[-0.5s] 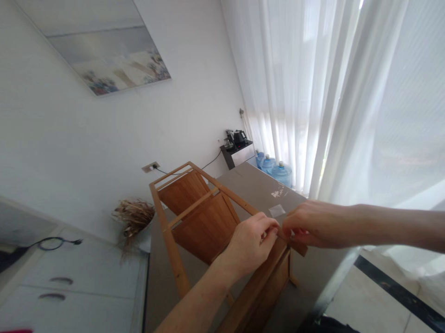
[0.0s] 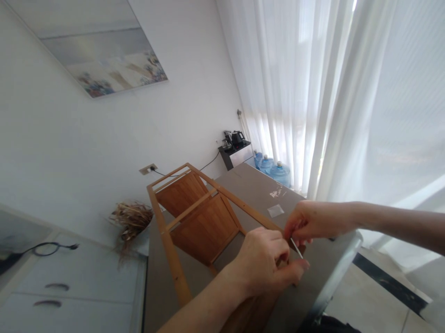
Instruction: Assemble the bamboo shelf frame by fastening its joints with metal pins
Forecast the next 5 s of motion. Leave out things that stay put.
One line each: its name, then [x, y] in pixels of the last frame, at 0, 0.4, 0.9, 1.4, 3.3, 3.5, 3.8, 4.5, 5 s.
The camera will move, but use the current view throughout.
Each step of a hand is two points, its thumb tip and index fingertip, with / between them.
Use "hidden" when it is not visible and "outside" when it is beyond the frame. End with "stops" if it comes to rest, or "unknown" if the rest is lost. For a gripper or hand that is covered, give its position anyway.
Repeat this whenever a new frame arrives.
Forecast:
small metal hex key: [296, 248] [291, 255] [279, 229] [275, 219] [267, 225] [271, 226] [276, 228] [289, 233] [291, 237]
left hand: [304, 265]/[282, 267] [304, 266]/[285, 265] [271, 227]/[277, 225] [269, 225]/[275, 215] [263, 225]/[263, 230] [256, 224]/[266, 213] [272, 237]/[268, 216] [275, 234]/[269, 219] [277, 236]/[269, 221]
right hand: [299, 241]/[291, 252] [299, 249]/[307, 252] [292, 235]/[301, 242] [296, 224]/[300, 233] unknown

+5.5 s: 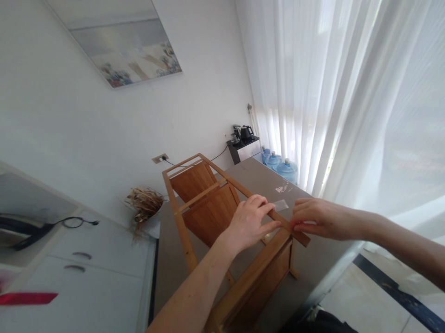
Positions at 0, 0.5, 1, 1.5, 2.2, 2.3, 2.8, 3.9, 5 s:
bamboo shelf frame: [216, 220] [218, 215] [218, 219] [209, 221] [168, 252] [164, 257] [153, 269] [151, 275] [157, 269]
left hand: [283, 227]/[276, 212] [285, 227]/[273, 222] [281, 207]/[271, 214] [235, 292]/[224, 275] [261, 236]/[251, 237] [262, 242]/[252, 239] [259, 245]/[250, 243] [254, 247]/[249, 246] [251, 243]/[250, 245]
right hand: [296, 235]/[305, 244] [300, 211]/[297, 221] [284, 192]/[279, 200] [304, 185]/[301, 194] [271, 230]/[265, 229] [271, 229]/[266, 230] [265, 232]/[262, 236] [270, 232]/[268, 245] [256, 234]/[264, 246]

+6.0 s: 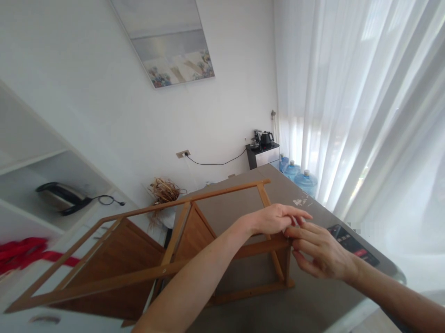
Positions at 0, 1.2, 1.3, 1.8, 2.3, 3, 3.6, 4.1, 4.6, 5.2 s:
small metal hex key: hidden [288, 235] [289, 235] [294, 231] [284, 238] [303, 262] [305, 228] [297, 234] [288, 237] [289, 237]
left hand: [288, 225]/[311, 226] [301, 228]/[307, 229] [302, 228]/[308, 230] [300, 225]/[308, 228] [277, 239]/[273, 244] [302, 265]/[303, 256] [304, 232]/[311, 224] [300, 231]/[310, 230] [275, 239]/[279, 238] [308, 255]/[311, 257]
right hand: [298, 254]/[296, 257] [297, 256]/[287, 246] [301, 254]/[294, 246] [299, 234]/[298, 233] [299, 237]/[295, 235] [299, 237]/[295, 238] [308, 243]/[300, 250] [308, 248]/[300, 237] stops

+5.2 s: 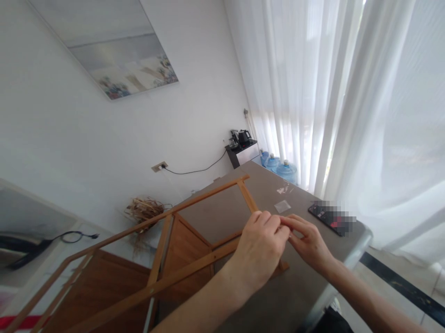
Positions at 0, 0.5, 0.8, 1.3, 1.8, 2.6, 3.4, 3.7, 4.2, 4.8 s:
bamboo shelf frame: [177, 257] [179, 257] [180, 258] [177, 260] [174, 263] [172, 266] [171, 268] [170, 273] stops
small metal hex key: [267, 223] [267, 222] [268, 222] [273, 226] [278, 230] hidden [243, 211] [244, 220] [247, 225] [248, 226]
left hand: [283, 234]/[285, 235] [278, 210]/[281, 209] [263, 212]/[261, 221] [280, 229]/[269, 241] [272, 226]/[271, 229] [271, 219]/[277, 223] [243, 212]/[246, 222] [242, 224]/[247, 234] [243, 226]/[245, 238] [244, 228]/[247, 239]
right hand: [283, 231]/[276, 223] [282, 228]/[276, 221] [283, 228]/[277, 219] [282, 229]/[276, 219] [282, 229]/[275, 219] [283, 226]/[277, 221] [267, 229]/[271, 228] [265, 226]/[271, 231] [266, 226]/[276, 232] [267, 228]/[272, 237]

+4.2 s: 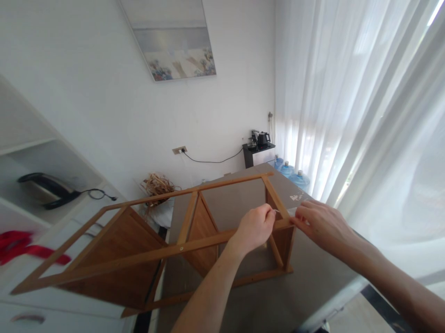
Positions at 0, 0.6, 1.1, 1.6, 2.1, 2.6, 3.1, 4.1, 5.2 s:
small metal hex key: [277, 212] [278, 213] [278, 216] [279, 216] [279, 217] [279, 217] [279, 217] [304, 215] [305, 215]
left hand: [275, 212]/[273, 224] [275, 214]/[274, 225] [275, 215]/[274, 226] [276, 216]/[274, 227] [276, 217]/[275, 227] [276, 217]/[275, 228] [276, 217]/[275, 227] [290, 218]/[295, 216] [301, 213]/[307, 218]
right hand: [295, 217]/[303, 225] [296, 219]/[299, 228] [294, 220]/[300, 226] [296, 221]/[300, 226] [298, 220]/[298, 227] [300, 221]/[295, 227] [297, 221]/[298, 226] [316, 220]/[311, 223] [316, 221]/[312, 228]

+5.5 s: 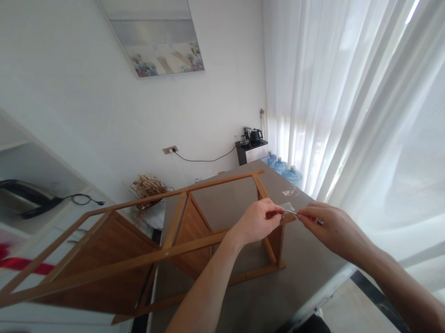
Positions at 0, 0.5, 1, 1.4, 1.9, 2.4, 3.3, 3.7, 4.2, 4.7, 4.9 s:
small metal hex key: [290, 212] [292, 214] [291, 212] [291, 213] [289, 213] [284, 213] [300, 222] [305, 223] [283, 214] [290, 214] [289, 213]
left hand: [281, 215]/[288, 217] [284, 218]/[288, 220] [284, 217]/[290, 220] [285, 213]/[288, 222] [287, 217]/[290, 218] [284, 219]/[288, 221] [282, 215]/[276, 226] [308, 228]/[292, 236] [282, 220]/[288, 221] [284, 219]/[290, 219] [285, 219]/[290, 217]
right hand: [302, 217]/[298, 223] [304, 218]/[298, 221] [302, 218]/[297, 221] [302, 218]/[296, 219] [296, 217]/[291, 214] [286, 213]/[285, 216] [285, 214]/[295, 219] [284, 215]/[295, 221] [286, 212]/[293, 219] [297, 213]/[297, 220] [300, 214]/[299, 222]

